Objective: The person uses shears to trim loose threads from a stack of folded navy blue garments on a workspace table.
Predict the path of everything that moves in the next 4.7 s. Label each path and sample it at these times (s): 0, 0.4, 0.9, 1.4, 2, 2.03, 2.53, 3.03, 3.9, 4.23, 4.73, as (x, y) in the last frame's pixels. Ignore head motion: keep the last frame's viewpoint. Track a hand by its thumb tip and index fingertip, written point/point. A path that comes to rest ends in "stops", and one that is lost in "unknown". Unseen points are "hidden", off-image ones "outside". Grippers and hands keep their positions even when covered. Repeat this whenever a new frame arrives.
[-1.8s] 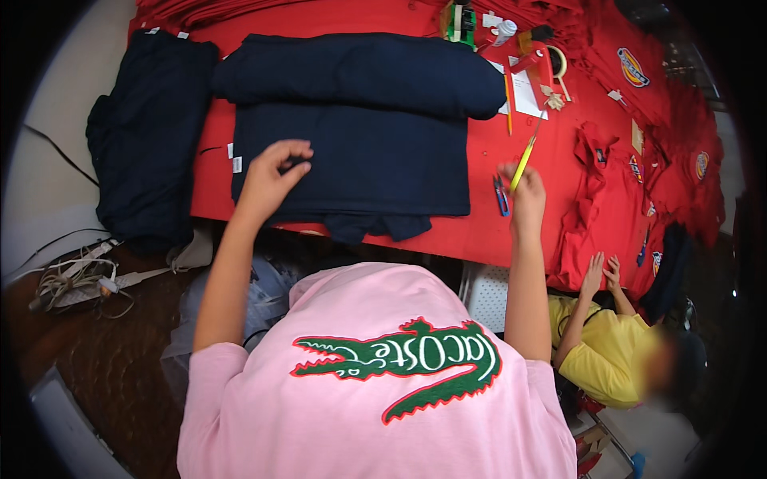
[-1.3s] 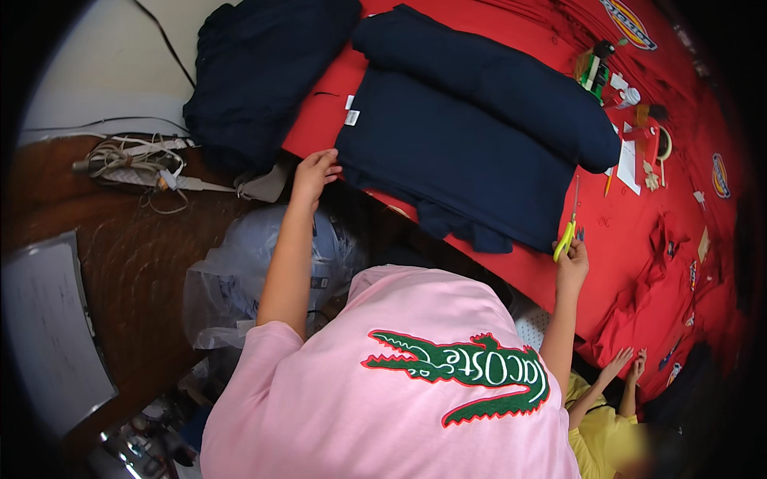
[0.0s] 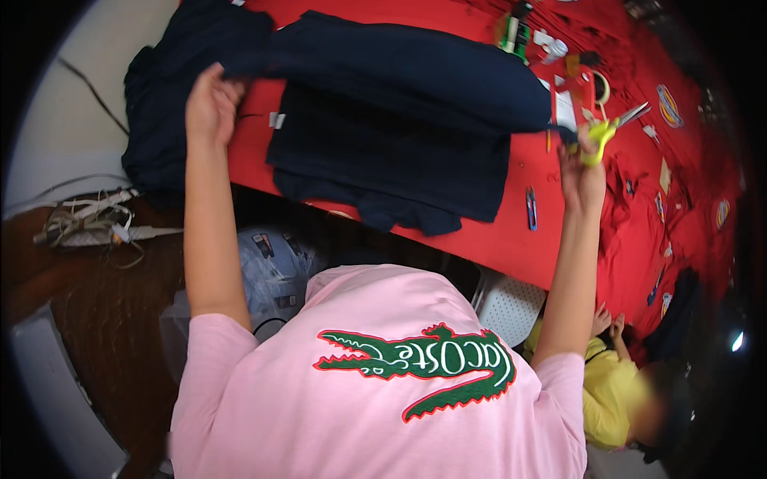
yellow-handled shears: (609, 129) (543, 181) (531, 210) (478, 189) (460, 181) (459, 181) (458, 180) (456, 173) (442, 170) (438, 168) (437, 144)
navy blue garment: (395, 78) (413, 68) stops
navy blue garment: (389, 156) (389, 156) (405, 149) (400, 142) (404, 136) (403, 136) (399, 134) (400, 133) (394, 132) (394, 132) (408, 145)
left hand: (217, 73)/(224, 70) (370, 180)/(375, 164) (386, 180)/(384, 178) (416, 156)/(413, 136) (433, 164)/(421, 120) (433, 165)/(420, 120) (424, 156)/(406, 117) (428, 159)/(405, 115) (407, 154)/(385, 116) (411, 157)/(381, 116) (401, 175)/(376, 142)
right hand: (583, 134)/(584, 126) (537, 196)/(537, 193) (520, 222)/(519, 220) (480, 217)/(483, 209) (468, 213)/(479, 196) (468, 212)/(478, 195) (470, 206)/(476, 197) (468, 200)/(473, 190) (460, 198)/(464, 191) (455, 193)/(461, 188) (425, 175)/(432, 169)

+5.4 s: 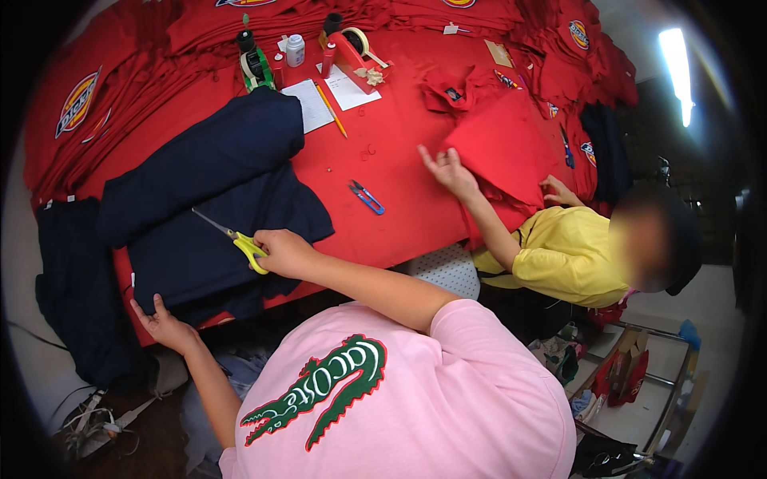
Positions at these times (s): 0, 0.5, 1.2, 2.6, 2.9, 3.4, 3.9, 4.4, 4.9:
yellow-handled shears: (236, 238) (278, 223) (278, 240) (190, 267) (186, 268) (183, 268) (192, 243) (336, 220) (337, 209)
navy blue garment: (222, 234) (225, 236) (224, 250) (197, 240) (195, 240) (195, 240) (196, 239) (238, 235) (233, 237)
left hand: (153, 295)/(133, 296) (164, 297)/(151, 292) (158, 299)/(151, 291) (154, 284)/(130, 278) (161, 283)/(125, 278) (165, 280)/(124, 276) (162, 283)/(126, 278) (159, 303)/(150, 295) (154, 313)/(157, 311)
right hand: (256, 262)/(258, 250) (291, 248)/(298, 241) (294, 263)/(300, 252) (207, 279)/(204, 259) (204, 278)/(201, 260) (202, 278)/(198, 262) (207, 251)/(212, 247) (322, 234)/(335, 221) (336, 234)/(348, 217)

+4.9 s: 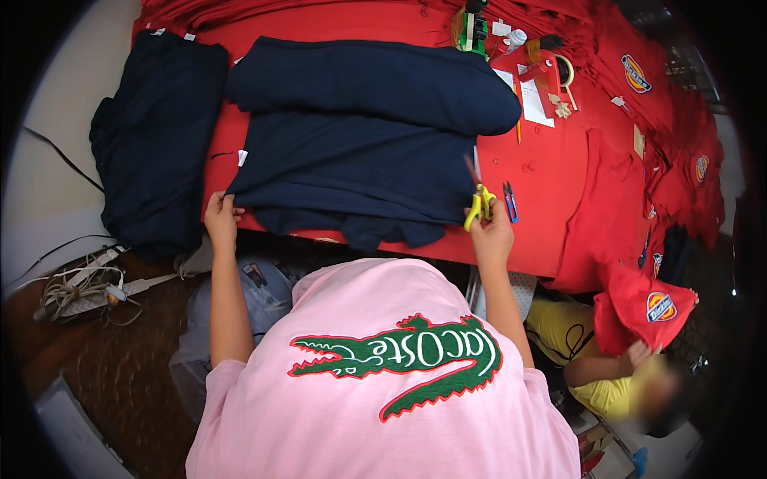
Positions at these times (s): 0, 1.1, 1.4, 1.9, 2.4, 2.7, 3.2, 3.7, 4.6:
yellow-handled shears: (479, 195) (494, 222) (506, 210) (473, 225) (486, 210) (473, 216) (476, 213) (462, 207) (456, 208)
navy blue garment: (360, 162) (377, 83) stops
navy blue garment: hidden (368, 164) (374, 162) (364, 167) (369, 168) (369, 167) (384, 172) stops
left hand: (230, 193)/(234, 193) (391, 210)/(395, 199) (392, 196)/(387, 195) (413, 185)/(412, 174) (422, 189)/(417, 181) (434, 190)/(426, 182) (445, 194)/(441, 166) (440, 198)/(431, 151) (436, 195)/(421, 152)
right hand: (467, 215)/(484, 207) (488, 237)/(486, 239) (500, 233)/(505, 231) (470, 250)/(478, 244) (475, 234)/(483, 230) (470, 244)/(478, 239) (480, 242)/(494, 228) (467, 238)/(483, 223) (460, 238)/(475, 227)

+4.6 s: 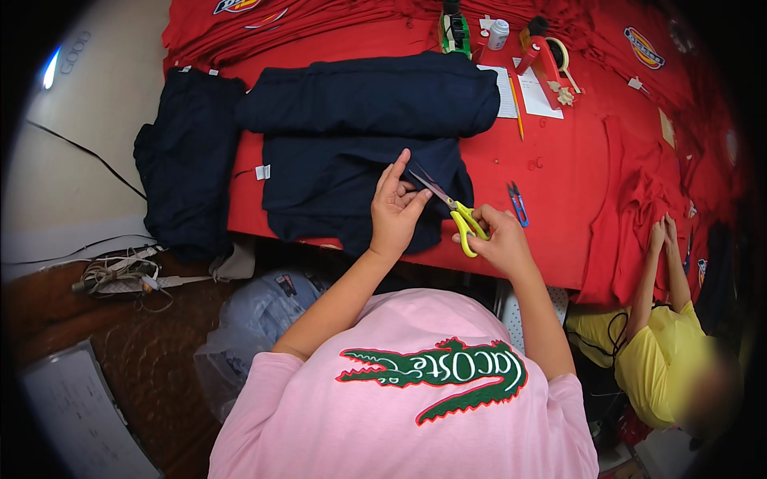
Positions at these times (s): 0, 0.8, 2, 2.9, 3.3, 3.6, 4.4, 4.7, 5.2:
yellow-handled shears: (455, 207) (445, 201) (443, 205) (430, 193) (431, 199) (422, 195) (434, 177) (412, 163) (344, 188)
navy blue garment: (366, 175) (360, 173) (359, 172) (356, 167) (356, 167) (356, 166) (348, 175) (351, 172) (340, 172)
left hand: (427, 193)/(406, 151) (420, 197)/(393, 156) (407, 188)/(384, 156) (405, 190)/(375, 156) (395, 186)/(365, 158) (397, 189)/(367, 159) (348, 203)/(345, 189) (322, 198)/(308, 188) (316, 194)/(290, 179)
right hand: (461, 238)/(478, 226) (455, 233)/(470, 219) (453, 234)/(467, 226) (446, 221)/(457, 208) (447, 224)/(457, 217) (437, 221)/(452, 208) (430, 205)/(441, 204) (425, 189)/(435, 186) (362, 207)/(373, 182)

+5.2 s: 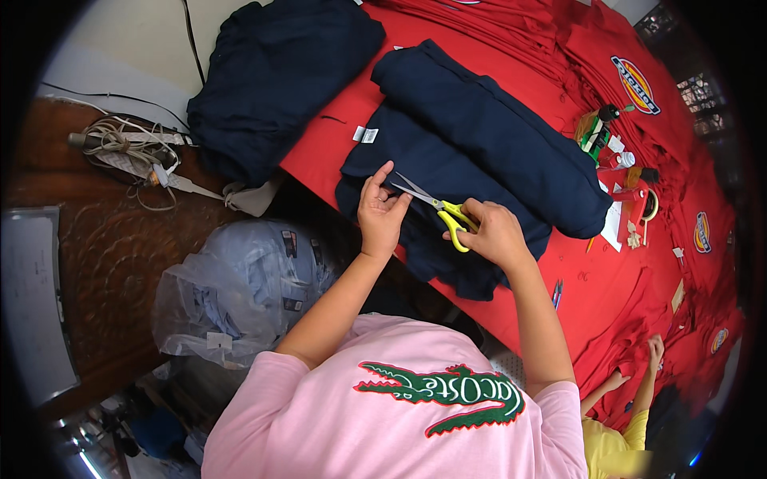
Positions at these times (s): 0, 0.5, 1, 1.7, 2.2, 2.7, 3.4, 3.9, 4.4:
yellow-handled shears: (440, 206) (438, 204) (428, 194) (419, 185) (493, 187) (503, 266) (470, 197) (452, 177) (443, 179)
navy blue garment: (446, 189) (443, 185) (441, 181) (437, 176) (441, 189) (449, 185) (443, 173) (442, 178) (438, 177)
left hand: (409, 194)/(391, 163) (407, 191)/(390, 156) (403, 187)/(378, 147) (396, 179)/(368, 138) (411, 226)/(405, 188) (397, 228)/(403, 205) (417, 161)/(408, 131) (412, 161)/(397, 133) (413, 172)/(368, 135)
right hand: (449, 235)/(468, 218) (448, 230)/(465, 221) (436, 223)/(454, 207) (428, 215)/(446, 201) (473, 215)/(486, 208) (496, 281)/(519, 265) (462, 227)/(487, 223) (462, 203)/(480, 188) (456, 205)/(469, 185)

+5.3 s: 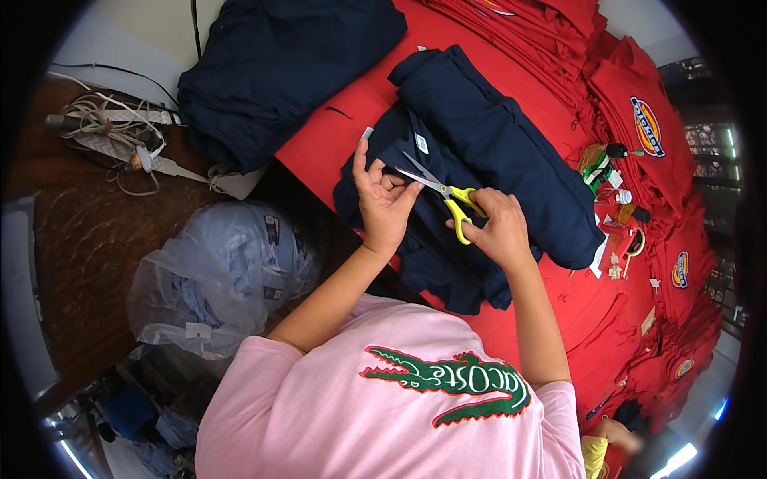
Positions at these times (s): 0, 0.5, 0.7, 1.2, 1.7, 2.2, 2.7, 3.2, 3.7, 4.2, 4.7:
yellow-handled shears: (446, 192) (443, 190) (447, 194) (445, 190) (438, 188) (566, 258) (514, 296) (614, 323) (571, 218) (529, 274) (511, 312)
navy blue garment: (446, 194) (444, 195) (443, 194) (445, 193) (440, 190) (450, 204) (450, 204) (485, 209) (509, 146) stops
navy blue garment: hidden hidden hidden hidden hidden hidden hidden (438, 231) (438, 231) (446, 207) (447, 212)
left hand: (420, 186)/(366, 139) (419, 184)/(365, 138) (420, 186)/(366, 139) (425, 192)/(375, 138) (424, 197)/(379, 138) (359, 181)/(340, 146) (336, 134)/(349, 123) (386, 76)/(374, 93) (485, 111)/(494, 86) (389, 205)/(415, 180) (351, 190)/(369, 186)
right hand: (457, 223)/(472, 200) (452, 221)/(470, 205) (456, 223)/(474, 213) (456, 220)/(473, 213) (449, 215)/(469, 213) (533, 252)/(548, 252) (508, 313)/(521, 304) (590, 298)/(604, 294) (564, 211)/(576, 216) (519, 260)/(536, 267) (493, 308)/(502, 309)

